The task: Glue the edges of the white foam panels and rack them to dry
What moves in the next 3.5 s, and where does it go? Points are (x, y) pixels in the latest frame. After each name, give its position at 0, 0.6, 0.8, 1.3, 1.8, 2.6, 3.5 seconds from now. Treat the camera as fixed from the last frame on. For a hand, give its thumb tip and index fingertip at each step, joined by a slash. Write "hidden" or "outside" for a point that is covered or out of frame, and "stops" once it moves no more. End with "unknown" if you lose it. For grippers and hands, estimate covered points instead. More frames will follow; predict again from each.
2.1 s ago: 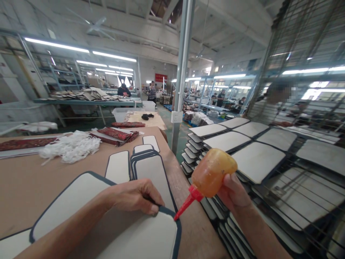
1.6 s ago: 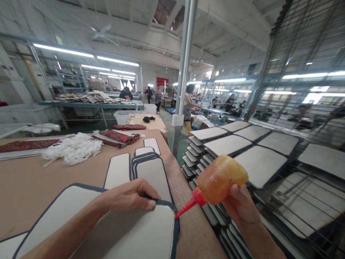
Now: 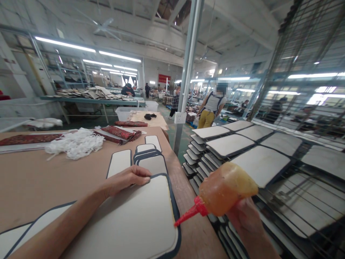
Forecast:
glue bottle with red nozzle: (225, 190) (231, 189) (231, 188) (225, 185) (217, 184) (209, 187) (212, 192)
white foam panel with dark trim: (128, 223) (131, 210) (135, 207) (142, 204) (140, 202) (138, 201) hidden
left hand: (153, 181)/(154, 187) (149, 173)/(150, 173) (148, 171)/(149, 170) (149, 169)/(147, 170) (148, 166)/(144, 168) (144, 161)/(142, 163) unknown
right hand: (240, 198)/(223, 170) (238, 197)/(235, 174) (236, 193)/(239, 176) (230, 189)/(232, 178) (220, 189)/(224, 177) (214, 193)/(213, 174) (219, 199)/(218, 177)

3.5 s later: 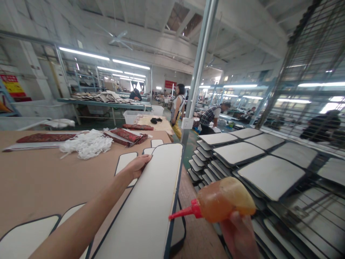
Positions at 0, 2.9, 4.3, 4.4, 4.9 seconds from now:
glue bottle with red nozzle: (224, 201) (209, 201) (203, 199) stops
right hand: (232, 209)/(229, 185) (222, 201)/(208, 192) (211, 199)/(203, 195) (210, 200)/(201, 196) (210, 198)/(200, 193)

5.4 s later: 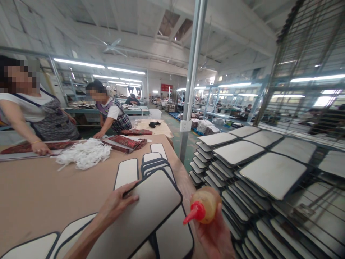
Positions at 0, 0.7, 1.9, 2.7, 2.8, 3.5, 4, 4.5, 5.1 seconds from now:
glue bottle with red nozzle: (204, 206) (214, 182) (224, 194) (227, 199) (229, 199) (230, 198) (223, 201) (218, 203) (215, 209)
white foam panel with dark trim: (139, 219) (120, 243) (118, 241) (116, 234) (120, 231) (134, 218) (135, 216) (132, 219) (134, 217)
left hand: (140, 196)/(142, 183) (128, 213)/(144, 195) (129, 207)/(147, 192) (130, 200)/(143, 188) (130, 199)/(142, 187) (139, 194)/(147, 186) (139, 192)/(147, 185) (141, 188)/(148, 182) (145, 180)/(148, 175)
right hand: (218, 202)/(204, 194) (223, 186)/(220, 165) (238, 202)/(217, 177) (239, 209)/(224, 178) (239, 209)/(230, 178) (233, 204)/(242, 184) (225, 207)/(234, 183) (220, 213)/(229, 185) (219, 222)/(226, 188)

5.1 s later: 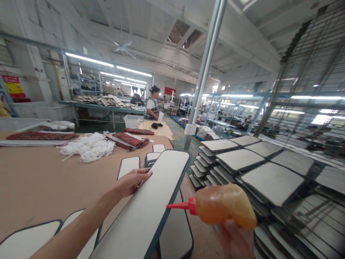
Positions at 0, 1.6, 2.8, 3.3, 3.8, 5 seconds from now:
glue bottle with red nozzle: (223, 206) hidden (245, 177) (243, 180) (234, 161) (238, 199)
white foam panel with dark trim: (146, 207) (146, 199) (144, 199) (145, 207) (147, 215) hidden
left hand: (156, 174)/(156, 171) (155, 161)/(152, 159) (142, 179)/(147, 171) unknown

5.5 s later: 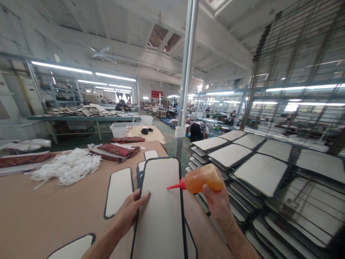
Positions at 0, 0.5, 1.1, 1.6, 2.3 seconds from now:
glue bottle with red nozzle: (203, 180) (200, 209) (230, 199) (281, 230) outside
white foam panel with dark trim: (159, 214) (157, 205) (177, 210) (214, 239) outside
left hand: (155, 192)/(153, 192) (152, 184)/(151, 184) (175, 187)/(173, 177) (213, 206)/(206, 189) (261, 247)/(241, 214)
right hand: (205, 183)/(213, 165) (208, 217)/(213, 184) (238, 211)/(240, 187) (294, 246)/(294, 211) outside

